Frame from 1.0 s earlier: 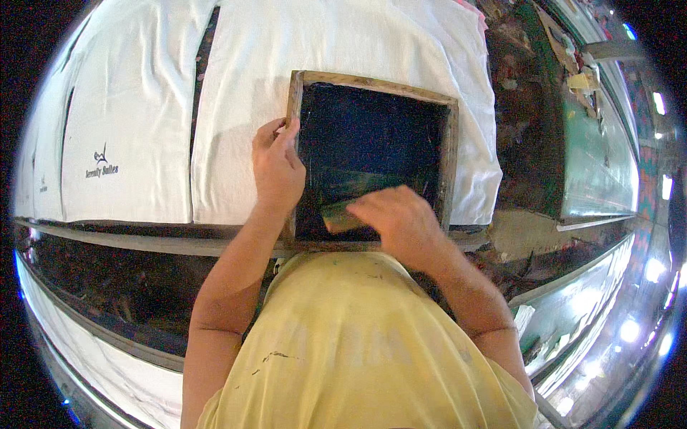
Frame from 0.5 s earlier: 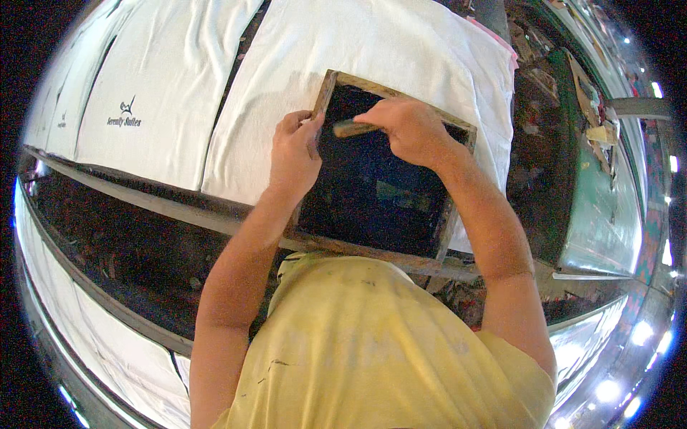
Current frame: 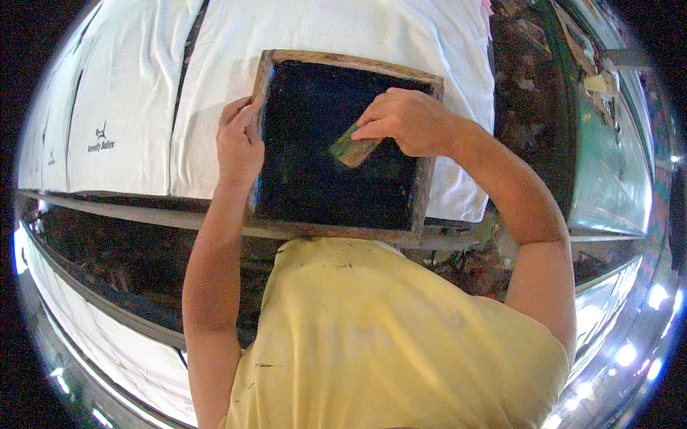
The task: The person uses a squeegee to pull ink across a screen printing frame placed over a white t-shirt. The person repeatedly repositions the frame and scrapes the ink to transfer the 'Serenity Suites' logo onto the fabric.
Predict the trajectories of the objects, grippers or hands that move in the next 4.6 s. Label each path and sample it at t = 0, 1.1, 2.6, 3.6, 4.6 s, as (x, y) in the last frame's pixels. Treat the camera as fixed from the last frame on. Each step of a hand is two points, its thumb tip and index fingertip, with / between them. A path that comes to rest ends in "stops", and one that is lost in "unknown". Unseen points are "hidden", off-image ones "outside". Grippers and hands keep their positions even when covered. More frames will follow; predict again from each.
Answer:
wooden screen printing frame: (343, 145) (343, 143) (336, 144) (339, 142) (181, 250)
green-stained wooden squeegee: (365, 139) (325, 123) (366, 192) (366, 210) (236, 297)
left hand: (248, 120)/(259, 97) (257, 121)/(265, 96) (248, 118)/(256, 99) (257, 156)/(263, 142) (152, 314)/(140, 308)
right hand: (389, 136)/(357, 136) (343, 133)/(319, 116) (380, 208)/(364, 188) (398, 220)/(418, 191) (297, 316)/(242, 276)

